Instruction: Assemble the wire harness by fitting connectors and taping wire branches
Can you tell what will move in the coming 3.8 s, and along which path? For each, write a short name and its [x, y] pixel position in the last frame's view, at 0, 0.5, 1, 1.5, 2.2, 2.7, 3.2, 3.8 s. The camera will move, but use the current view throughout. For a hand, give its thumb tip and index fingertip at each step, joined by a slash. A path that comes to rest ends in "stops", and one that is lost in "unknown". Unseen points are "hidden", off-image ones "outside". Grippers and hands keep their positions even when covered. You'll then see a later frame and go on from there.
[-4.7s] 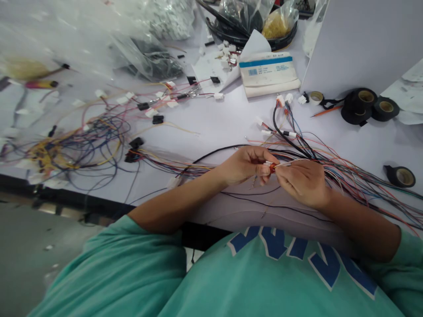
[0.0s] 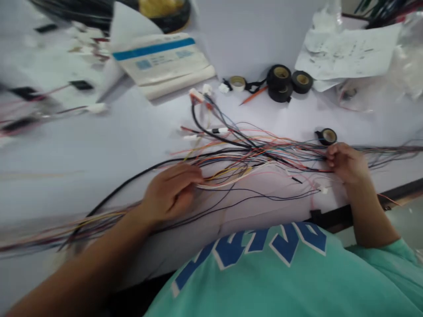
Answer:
multicolored wire harness: [253, 153] [252, 153] [249, 153] [245, 152] [229, 144] [235, 142] [236, 144] [237, 147]
right hand: [333, 148]/[334, 153] [308, 161]/[305, 155] [377, 128]/[359, 134] [312, 199]/[266, 169] [211, 156]/[199, 157] [205, 163]/[215, 170] [210, 163]/[222, 176] [203, 172]/[214, 182]

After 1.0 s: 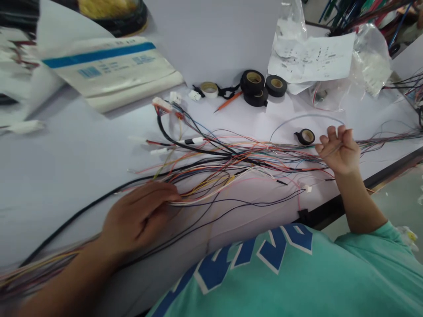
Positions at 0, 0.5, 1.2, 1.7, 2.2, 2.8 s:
multicolored wire harness: [227, 161] [220, 163] [202, 155] [208, 153] [209, 155] [210, 158]
right hand: [344, 125]/[331, 132] [290, 202]/[243, 177] [181, 171]/[167, 173] [175, 180]/[189, 185] [180, 179]/[197, 190] [173, 190]/[189, 198]

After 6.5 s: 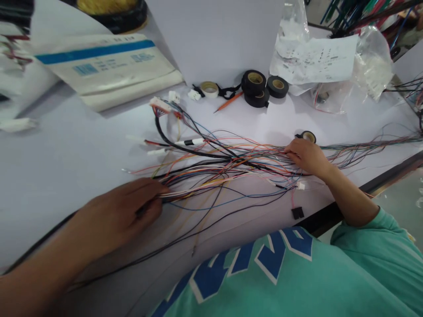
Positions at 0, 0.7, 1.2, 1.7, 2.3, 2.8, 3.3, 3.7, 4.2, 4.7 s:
right hand: [288, 152]/[283, 155] [289, 154]/[285, 157] [287, 148]/[284, 151] [293, 147]/[295, 150] [289, 153]/[295, 155] [292, 144]/[293, 151] [294, 160]/[292, 163] [288, 161]/[283, 162] [293, 158]/[291, 159] [299, 151]/[295, 150]

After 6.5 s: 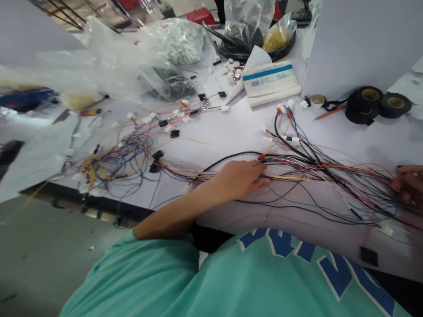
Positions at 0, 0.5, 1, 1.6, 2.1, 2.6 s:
left hand: [262, 177]/[262, 171] [258, 155]/[256, 156] [258, 143]/[261, 145] [256, 142]/[255, 147] [256, 142]/[254, 145] unknown
right hand: [395, 178]/[397, 173] [394, 175]/[389, 176] [396, 178]/[392, 180] [419, 169]/[417, 179] outside/[422, 181] [410, 174]/[411, 180]

